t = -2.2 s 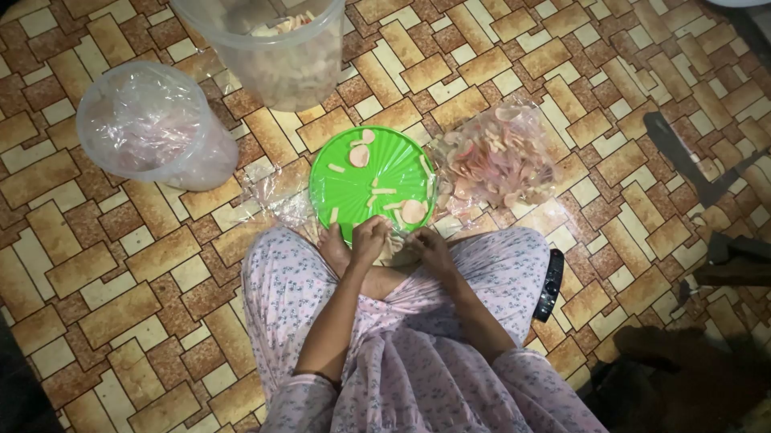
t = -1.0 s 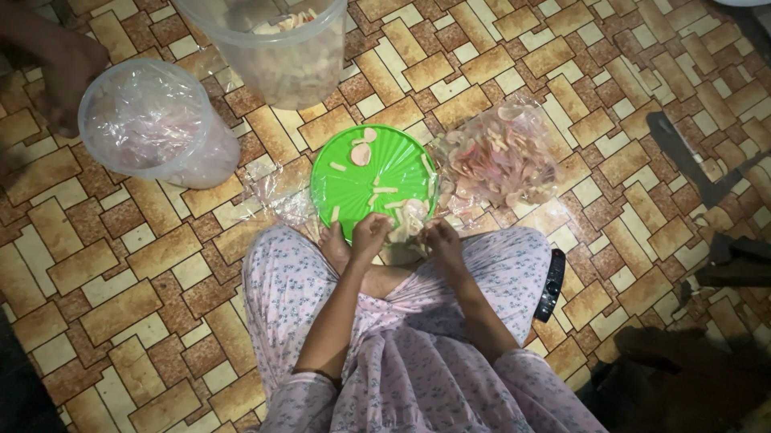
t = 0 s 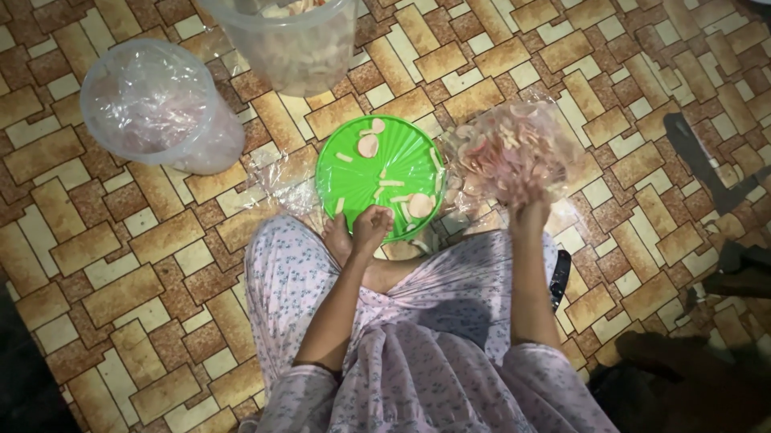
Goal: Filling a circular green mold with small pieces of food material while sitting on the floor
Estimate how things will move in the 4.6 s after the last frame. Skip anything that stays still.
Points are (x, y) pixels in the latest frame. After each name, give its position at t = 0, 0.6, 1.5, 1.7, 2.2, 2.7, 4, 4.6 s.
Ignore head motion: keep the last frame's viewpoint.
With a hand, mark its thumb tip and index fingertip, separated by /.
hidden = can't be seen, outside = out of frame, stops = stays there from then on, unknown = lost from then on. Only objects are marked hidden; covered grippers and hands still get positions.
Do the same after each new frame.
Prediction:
left hand: (389, 214)/(390, 212) (385, 206)/(380, 198) (286, 184)/(282, 175) (289, 180)/(272, 172) (284, 182)/(274, 172) (285, 179)/(269, 165) (311, 179)/(299, 166) (328, 192)/(313, 173)
right hand: (532, 186)/(534, 184) (431, 229)/(431, 225) (420, 242)/(420, 235) stops

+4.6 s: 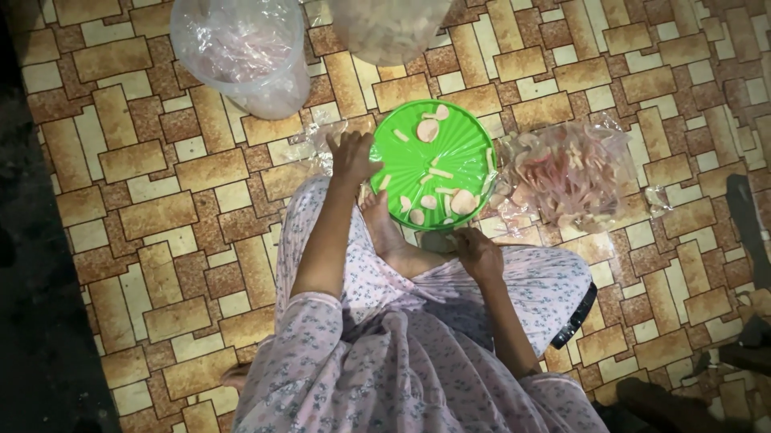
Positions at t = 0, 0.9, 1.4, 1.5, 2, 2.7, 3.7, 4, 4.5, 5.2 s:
small empty clear plastic bag: hidden (322, 136) (324, 137) (324, 135) (321, 138) (350, 144) (449, 233) (451, 231) (448, 234) (442, 232)
left hand: (380, 166)/(371, 143) (358, 138)/(361, 129) (367, 160)/(360, 142) (367, 162)/(360, 145) (353, 140)/(356, 136) (322, 139)/(321, 135) (453, 214)/(451, 206) (448, 217)/(448, 209) (450, 218)/(444, 216) (441, 208)/(440, 205)

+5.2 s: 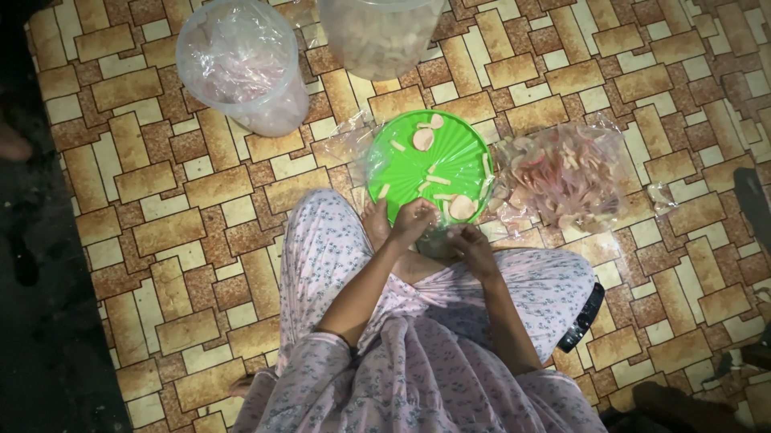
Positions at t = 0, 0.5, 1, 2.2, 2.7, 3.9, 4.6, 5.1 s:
small empty clear plastic bag: (437, 236) (444, 232) (446, 231) (449, 222) (450, 223) (442, 220) (444, 222) (448, 222)
left hand: (437, 213)/(436, 210) (437, 214)/(435, 212) (439, 217)/(439, 208) (440, 210)/(436, 215) (440, 212)/(435, 215) (437, 207)/(430, 199) (429, 202)/(427, 196) (441, 212)/(436, 198)
right hand: (446, 234)/(451, 231) (457, 227)/(458, 228) (457, 229)/(458, 229) (466, 225)/(469, 226) (465, 223)/(468, 225) (455, 229)/(459, 226) stops

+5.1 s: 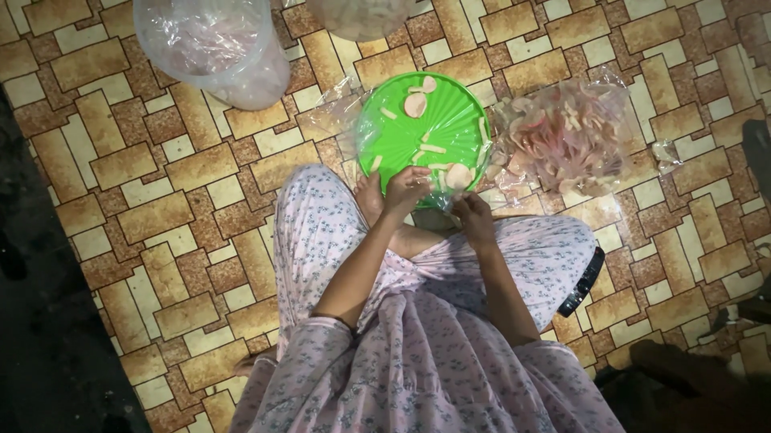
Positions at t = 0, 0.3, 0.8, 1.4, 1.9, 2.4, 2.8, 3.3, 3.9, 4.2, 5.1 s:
small empty clear plastic bag: (442, 195) (437, 207) (436, 207) (433, 196) (445, 211) (443, 211) (446, 209) (441, 211) (437, 202) (438, 203) (443, 192)
left hand: (435, 184)/(429, 170) (435, 197)/(439, 181) (433, 196)/(428, 186) (414, 176)/(411, 166) (448, 201)/(447, 196) (444, 202)/(444, 201) (444, 202)/(437, 201) (446, 203)/(439, 201) (436, 188)/(434, 180) (449, 204)/(447, 185) (427, 179)/(426, 171)
right hand: (454, 196)/(457, 198) (455, 200)/(456, 199) (450, 200)/(452, 202) (455, 199)/(455, 200) (445, 203)/(448, 203) (447, 208)/(447, 206) (453, 198)/(457, 197) (453, 210)/(446, 205) (447, 206)/(451, 196) (445, 206)/(449, 196) (472, 188)/(476, 184)

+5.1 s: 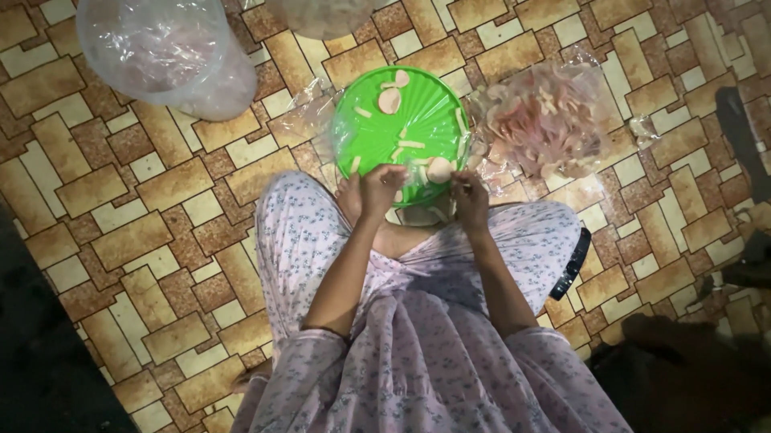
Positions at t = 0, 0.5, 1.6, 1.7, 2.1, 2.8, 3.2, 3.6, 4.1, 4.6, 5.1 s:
small empty clear plastic bag: (424, 186) (408, 176) (407, 178) (407, 178) (417, 186) (426, 200) stops
left hand: (406, 175)/(404, 167) (398, 166)/(395, 158) (402, 167)/(396, 159) (402, 168)/(397, 159) (411, 174)/(408, 166) (425, 194)/(427, 186) stops
right hand: (453, 180)/(456, 176) (429, 164)/(427, 155) (415, 169)/(417, 165) (412, 173)/(416, 167) (428, 177)/(427, 167) (436, 194)/(436, 186) (434, 195)/(436, 188) (438, 191)/(439, 186) (438, 189)/(440, 190) (438, 188)/(440, 184) (444, 186)/(444, 184)

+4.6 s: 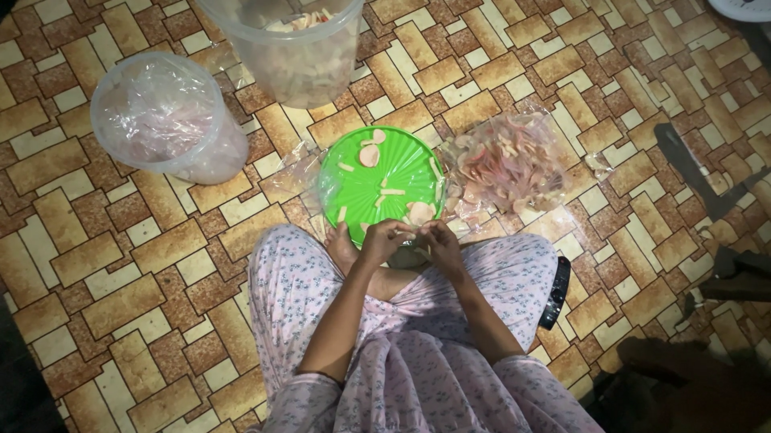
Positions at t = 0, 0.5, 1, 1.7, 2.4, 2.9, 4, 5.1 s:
right hand: (420, 230)/(421, 227) (425, 229)/(424, 227) (417, 245)/(424, 237) (417, 257)/(423, 248) (424, 238)/(424, 230) (423, 235)/(424, 228) (422, 233)/(421, 223) (424, 233)/(413, 230)

